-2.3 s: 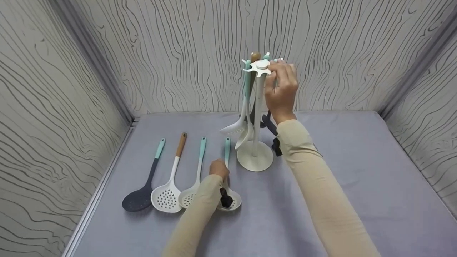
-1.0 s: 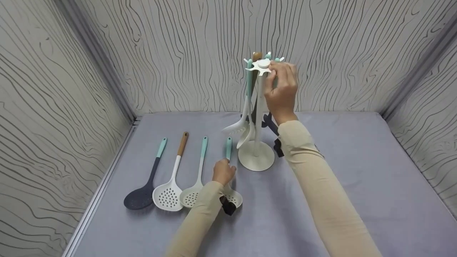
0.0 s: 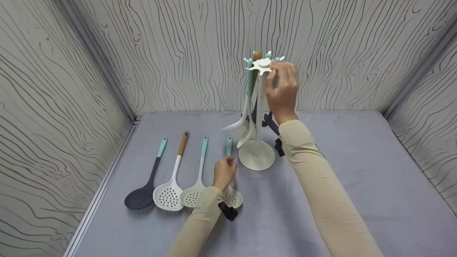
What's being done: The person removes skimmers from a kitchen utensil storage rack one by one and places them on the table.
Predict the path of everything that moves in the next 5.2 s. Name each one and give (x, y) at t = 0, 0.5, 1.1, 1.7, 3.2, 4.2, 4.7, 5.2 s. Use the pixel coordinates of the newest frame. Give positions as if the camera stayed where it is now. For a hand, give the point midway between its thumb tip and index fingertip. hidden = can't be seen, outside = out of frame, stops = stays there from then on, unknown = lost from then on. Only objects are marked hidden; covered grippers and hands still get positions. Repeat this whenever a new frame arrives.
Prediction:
left hand: (240, 167) (240, 165) (242, 162) (244, 158) (250, 147) (255, 134) (255, 128) (255, 127)

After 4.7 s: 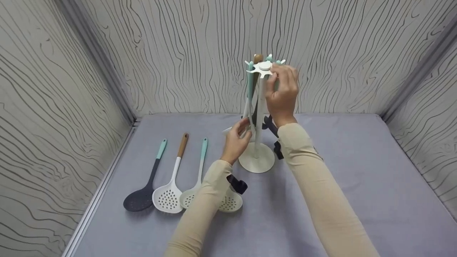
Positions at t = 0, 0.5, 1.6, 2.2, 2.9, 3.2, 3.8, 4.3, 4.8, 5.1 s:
white skimmer with teal handle: (250, 111) (250, 112) (248, 113) (242, 113) (235, 118) (237, 126) (248, 146) (252, 153) (258, 162) (259, 166)
left hand: (255, 130) (255, 130) (253, 131) (247, 128) (244, 134) (247, 141) (258, 159) (261, 164) (265, 173) (266, 176)

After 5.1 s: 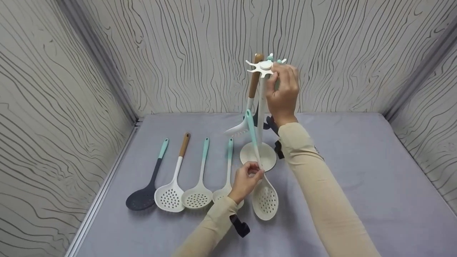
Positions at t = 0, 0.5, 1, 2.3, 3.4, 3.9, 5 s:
white skimmer with teal handle: (260, 165) (261, 171) (264, 179) (259, 179) (257, 176) stops
left hand: (267, 175) (269, 180) (271, 188) (266, 189) (261, 184) stops

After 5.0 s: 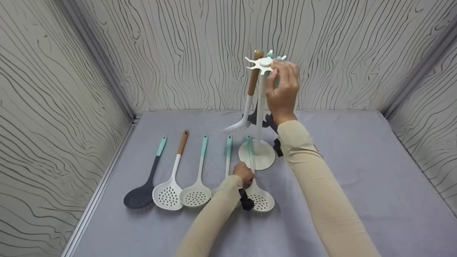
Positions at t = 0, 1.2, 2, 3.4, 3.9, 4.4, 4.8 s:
left hand: (257, 183) (256, 155) (259, 111) (271, 76) (280, 78) (275, 76) (272, 76)

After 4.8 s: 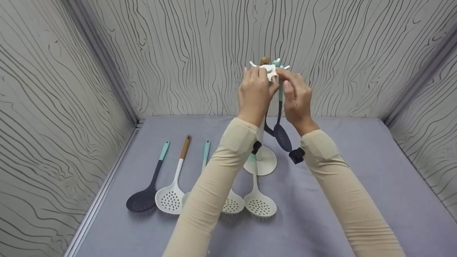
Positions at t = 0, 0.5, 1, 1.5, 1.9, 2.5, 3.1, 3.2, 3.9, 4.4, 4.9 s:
dark gray skimmer with teal handle: (280, 113) (280, 113) (280, 113) (279, 114) (278, 117) (281, 121) (281, 122) (282, 122) (286, 129) (285, 134) (287, 140)
left hand: (274, 83) (273, 79) (276, 79) (276, 71) (275, 71) stops
right hand: (287, 84) (294, 92) (284, 112) (282, 123) (281, 126) (283, 131) (283, 131) (283, 132) (287, 139) (287, 143) (290, 147)

